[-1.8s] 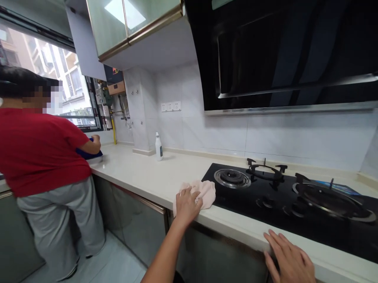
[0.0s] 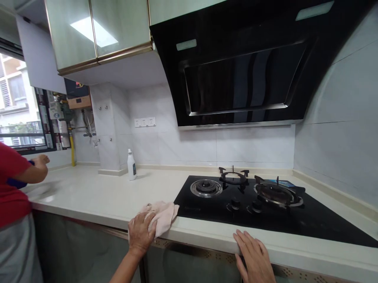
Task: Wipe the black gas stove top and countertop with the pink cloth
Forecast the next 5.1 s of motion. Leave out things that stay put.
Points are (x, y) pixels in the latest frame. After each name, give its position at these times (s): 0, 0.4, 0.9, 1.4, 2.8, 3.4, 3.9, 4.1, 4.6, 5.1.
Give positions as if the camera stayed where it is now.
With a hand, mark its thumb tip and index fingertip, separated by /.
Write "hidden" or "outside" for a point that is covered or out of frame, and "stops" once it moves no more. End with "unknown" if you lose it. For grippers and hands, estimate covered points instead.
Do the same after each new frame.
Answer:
pink cloth: (155, 218) (169, 223) (218, 233) (215, 233) (213, 218) stops
left hand: (154, 220)/(156, 213) (172, 223)/(172, 217) (230, 243)/(225, 232) (220, 246)/(219, 236) (222, 216)/(219, 209) stops

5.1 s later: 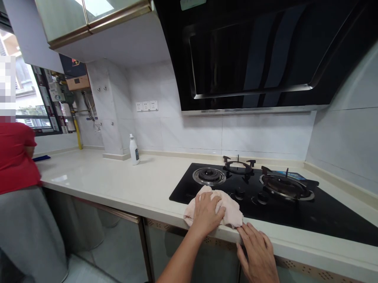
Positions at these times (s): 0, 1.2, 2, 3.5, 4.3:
pink cloth: (213, 207) (213, 208) (212, 184) (163, 190) (162, 193)
left hand: (223, 208)/(221, 200) (223, 211)/(221, 201) (220, 183)/(215, 178) (167, 189)/(165, 183) (168, 191)/(166, 187)

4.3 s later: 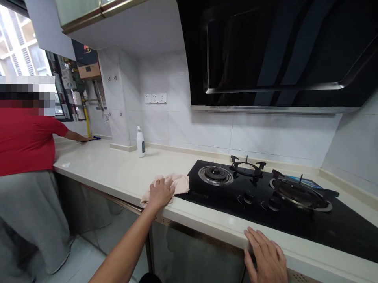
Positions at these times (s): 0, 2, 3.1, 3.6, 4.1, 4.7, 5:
pink cloth: (167, 188) (193, 173) (207, 200) (222, 208) (220, 208) (218, 206) (226, 213)
left hand: (173, 187)/(171, 182) (200, 174)/(199, 172) (218, 206)/(220, 200) (221, 209)/(224, 196) (191, 209)/(195, 204) (188, 215)/(193, 206) (188, 217)/(193, 209)

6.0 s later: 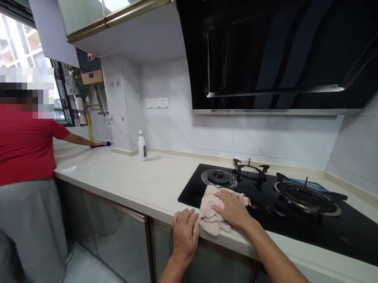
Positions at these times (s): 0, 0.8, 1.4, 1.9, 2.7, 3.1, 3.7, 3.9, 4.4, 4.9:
pink cloth: (221, 209) (218, 210) (232, 195) (213, 201) (205, 190) (223, 201) (242, 220) (253, 231) (284, 235) (290, 238)
right hand: (215, 206)/(215, 196) (214, 205)/(215, 202) (227, 192)/(228, 188) (204, 210)/(202, 195) (192, 191)/(196, 184) (211, 204)/(212, 194) (229, 226)/(228, 214) (241, 238)/(239, 222) (272, 235)/(270, 220) (275, 239)/(274, 223)

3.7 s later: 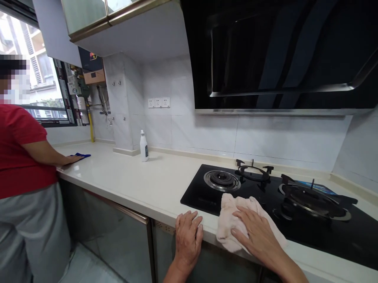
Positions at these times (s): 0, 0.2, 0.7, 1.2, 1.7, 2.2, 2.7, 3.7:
pink cloth: (247, 224) (259, 235) (292, 240) (298, 243) (317, 246) (320, 248) (321, 251) (324, 248)
left hand: (197, 226)/(203, 220) (197, 226)/(203, 220) (198, 225)/(203, 220) (197, 225)/(202, 219) (198, 225)/(203, 219) (198, 225)/(202, 218) (198, 225)/(202, 219) (209, 208)/(209, 206)
right hand: (233, 230)/(232, 217) (246, 242)/(244, 226) (279, 240)/(277, 224) (283, 244)/(281, 228) (300, 242)/(298, 227) (302, 246)/(301, 230) (309, 257)/(307, 241) (308, 242)/(305, 230)

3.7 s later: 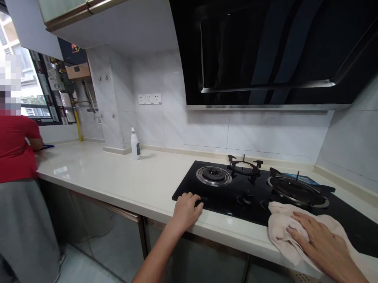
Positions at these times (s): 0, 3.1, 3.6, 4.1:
pink cloth: (304, 234) (230, 193) (240, 191) (250, 189)
right hand: (291, 230)/(289, 219) (222, 188)/(225, 186) unknown

